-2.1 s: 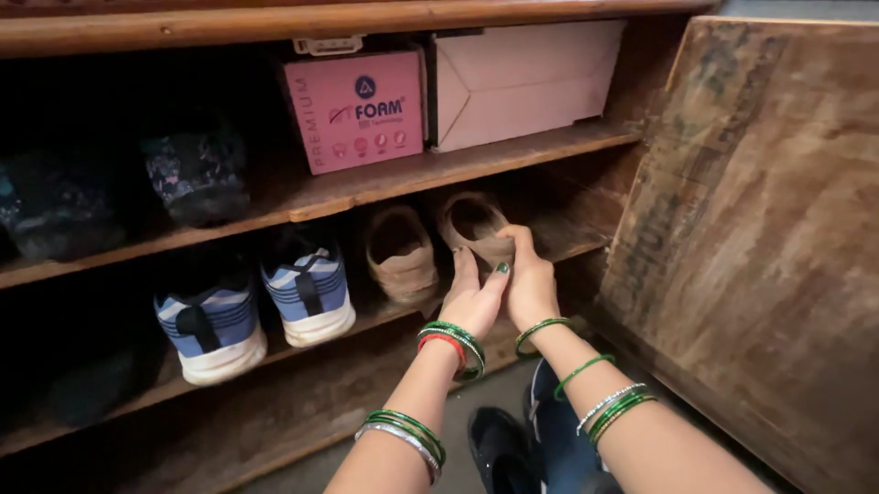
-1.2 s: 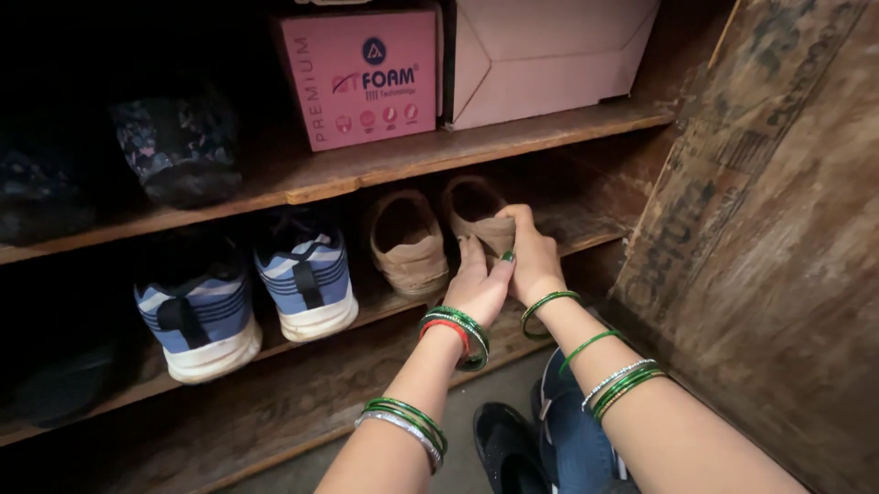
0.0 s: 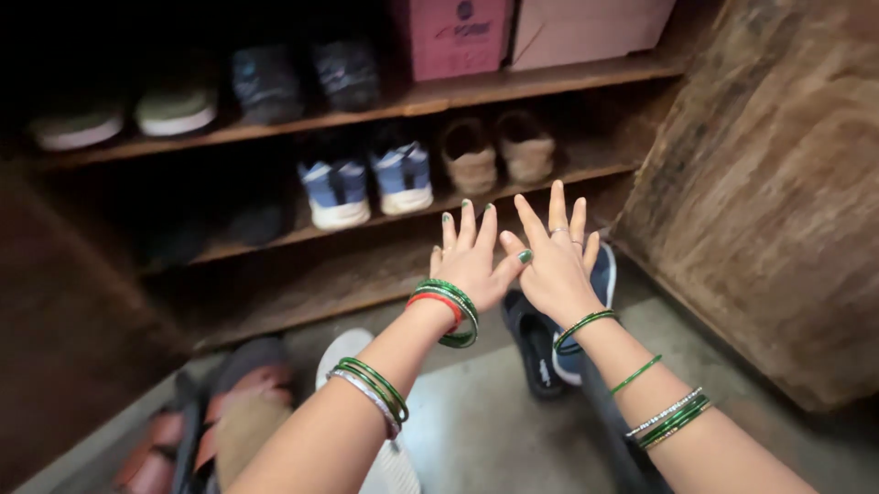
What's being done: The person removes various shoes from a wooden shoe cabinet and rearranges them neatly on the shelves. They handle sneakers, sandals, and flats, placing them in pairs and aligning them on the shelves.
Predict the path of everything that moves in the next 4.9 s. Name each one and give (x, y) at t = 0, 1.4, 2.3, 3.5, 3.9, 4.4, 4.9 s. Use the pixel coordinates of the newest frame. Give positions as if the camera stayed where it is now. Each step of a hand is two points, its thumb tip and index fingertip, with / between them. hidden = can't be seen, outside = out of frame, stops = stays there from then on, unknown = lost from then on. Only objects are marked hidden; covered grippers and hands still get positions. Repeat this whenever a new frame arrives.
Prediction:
blue flip-flop with white sole: (368, 419) (368, 419) (367, 438) (303, 377) (302, 370) (299, 379) (331, 394)
left hand: (524, 261)/(488, 209) (289, 417)/(249, 371) (309, 414)/(271, 371) (310, 394)/(305, 362) (317, 393)/(298, 367) (309, 390)/(296, 372) (319, 395)/(303, 373)
right hand: (505, 242)/(519, 202) (345, 395)/(382, 348) (348, 450)/(403, 386) (313, 430)/(332, 394) (312, 442)/(319, 412) (317, 433)/(334, 400) (366, 447)/(379, 392)

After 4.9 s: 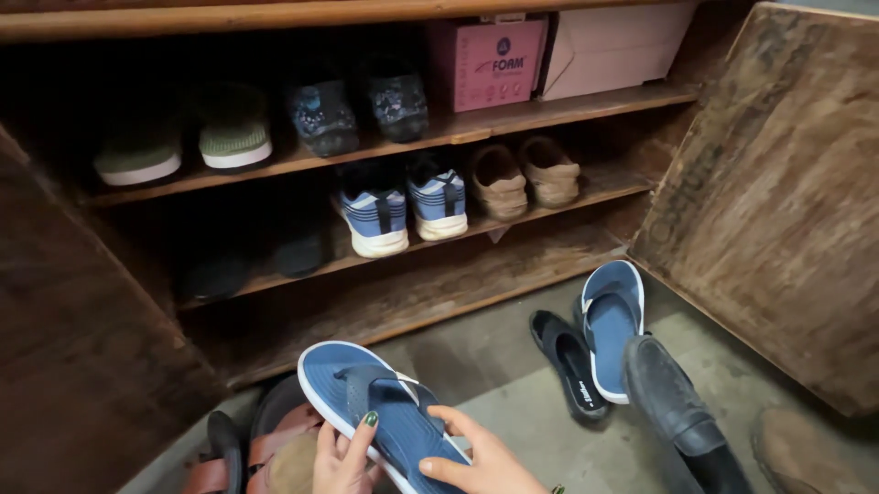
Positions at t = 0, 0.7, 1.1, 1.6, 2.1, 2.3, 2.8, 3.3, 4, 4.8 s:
small tan shoe: (549, 172) (549, 172) (549, 172) (549, 172) (549, 172) (549, 172) (549, 172) (546, 175) (618, 170) (625, 159)
small tan shoe: (499, 182) (499, 182) (499, 182) (499, 182) (499, 182) (499, 182) (499, 182) (496, 175) (575, 169) (585, 173)
blue flip-flop with white sole: (385, 419) (461, 423) (453, 417) (427, 367) stops
black slip-on sandal: (569, 365) (569, 365) (569, 347) (561, 348) (528, 339) (509, 339) hidden hidden hidden hidden
left hand: (370, 421)/(347, 401) (458, 429)/(438, 417) (454, 421)/(427, 409) (536, 387)/(501, 359) (532, 366)/(498, 342) (525, 366)/(492, 340) (525, 320)/(493, 281) (527, 193)/(511, 177) (595, 175)/(589, 166) (597, 211)/(580, 155)
right hand: (429, 470)/(432, 413) (518, 410)/(527, 385) (554, 401)/(572, 364) (545, 385)/(563, 349) (520, 361)/(534, 327) (507, 355)/(521, 323) (522, 329)/(534, 300) (553, 199)/(576, 158) (628, 190)/(649, 165) (613, 182)/(650, 139)

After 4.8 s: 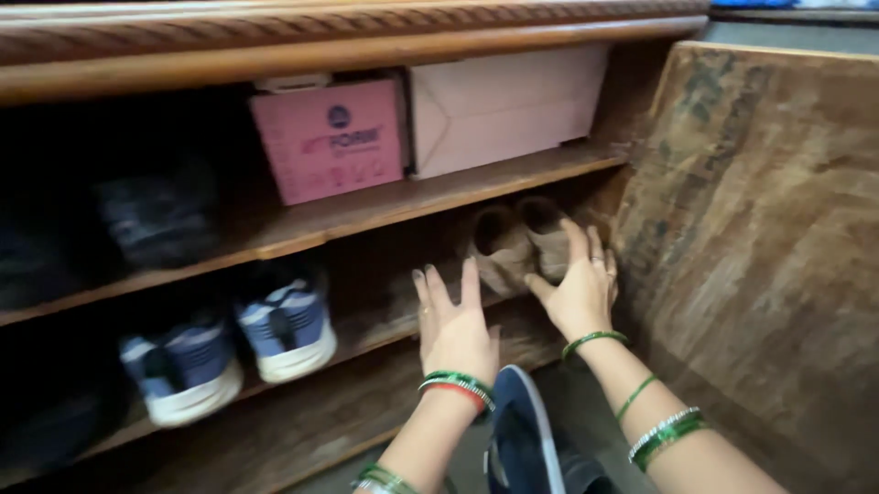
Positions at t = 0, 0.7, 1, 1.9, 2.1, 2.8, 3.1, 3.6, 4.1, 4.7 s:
blue sneaker with white sole: (181, 368) (171, 343) (194, 337) (365, 284) (365, 283) (365, 291) stops
blue sneaker with white sole: (287, 327) (269, 325) (284, 316) (431, 277) stops
black slip-on sandal: hidden hidden hidden outside outside outside outside outside outside (197, 380)
left hand: (496, 331)/(464, 255) (187, 387)/(155, 337) (208, 377)/(180, 329) (368, 308)/(361, 264) (382, 313)/(361, 263) outside outside outside outside (180, 453)/(171, 384)
right hand: (525, 278)/(564, 223) (238, 383)/(259, 303) (263, 358)/(281, 304) (428, 307)/(445, 257) (426, 309)/(442, 255) outside outside outside outside (134, 485)/(183, 427)

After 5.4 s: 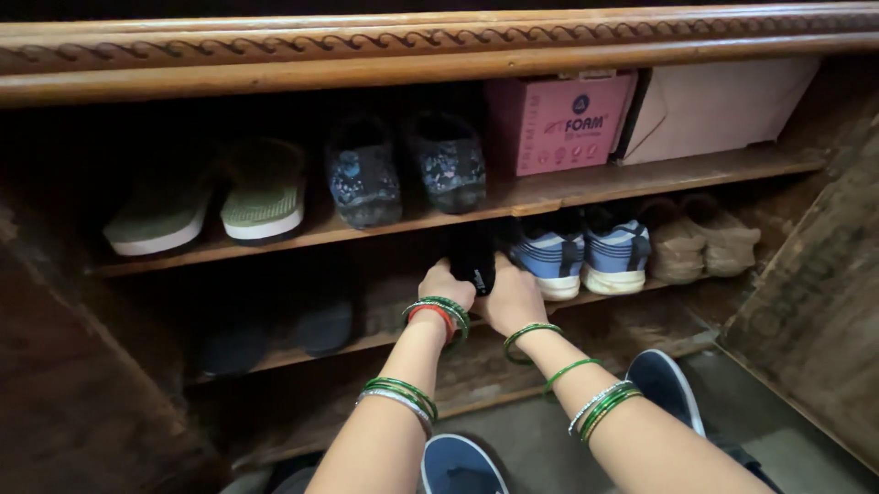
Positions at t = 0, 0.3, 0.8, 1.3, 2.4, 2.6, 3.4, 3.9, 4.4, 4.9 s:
left hand: (462, 287)/(455, 260) (461, 293)/(456, 266) (473, 310)/(449, 273) (555, 409)/(527, 335) outside outside outside outside outside outside
right hand: (469, 297)/(490, 261) (473, 304)/(490, 271) (503, 336)/(522, 274) (610, 427)/(629, 350) outside outside outside outside/(585, 491) (529, 489)/(552, 456) outside

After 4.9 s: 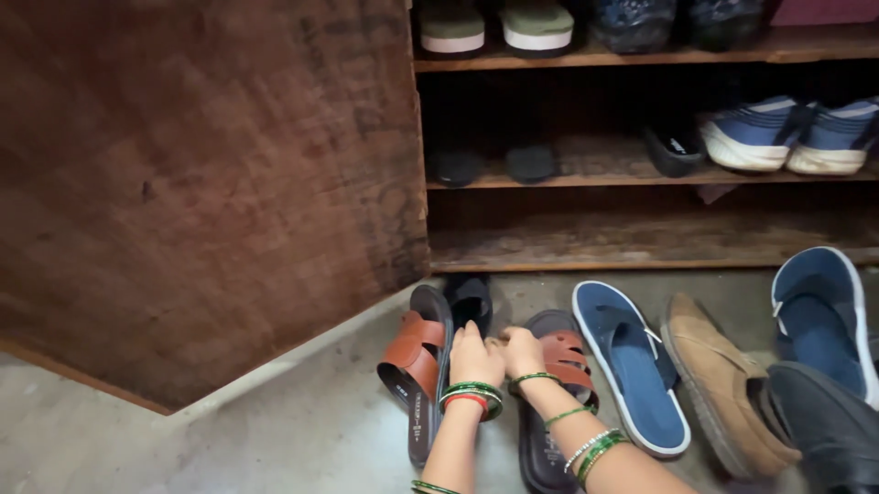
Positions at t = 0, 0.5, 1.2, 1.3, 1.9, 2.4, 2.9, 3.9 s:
black slip-on sandal: (470, 310) (464, 304) (495, 307) (502, 308) (529, 328) (557, 319) (597, 312) (704, 99)
left hand: (489, 342)/(469, 321) (494, 340)/(468, 323) (507, 338)/(479, 328) (510, 339)/(482, 330) (511, 344)/(486, 329) (524, 341)/(520, 331) (535, 341)/(526, 320) (642, 177)/(622, 143)
right hand: (490, 339)/(502, 338) (482, 343)/(493, 350) (516, 341)/(523, 346) (520, 339)/(526, 342) (546, 340)/(553, 344) (568, 337)/(566, 344) (584, 414)/(575, 333) (636, 194)/(647, 146)

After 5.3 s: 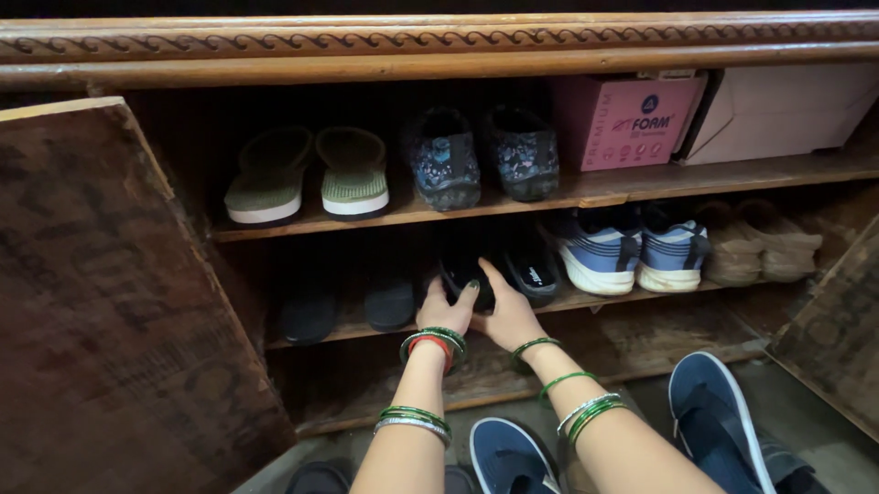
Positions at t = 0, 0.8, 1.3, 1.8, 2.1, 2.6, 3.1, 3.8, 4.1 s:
left hand: (474, 286)/(443, 273) (473, 289)/(438, 275) (478, 290)/(442, 278) (485, 292)/(445, 280) (487, 314)/(447, 287) (468, 410)/(426, 379) outside outside outside
right hand: (464, 318)/(483, 259) (524, 301)/(541, 274) (524, 302)/(540, 272) (523, 313)/(540, 271) (531, 324)/(576, 267) (510, 440)/(542, 385) outside outside outside

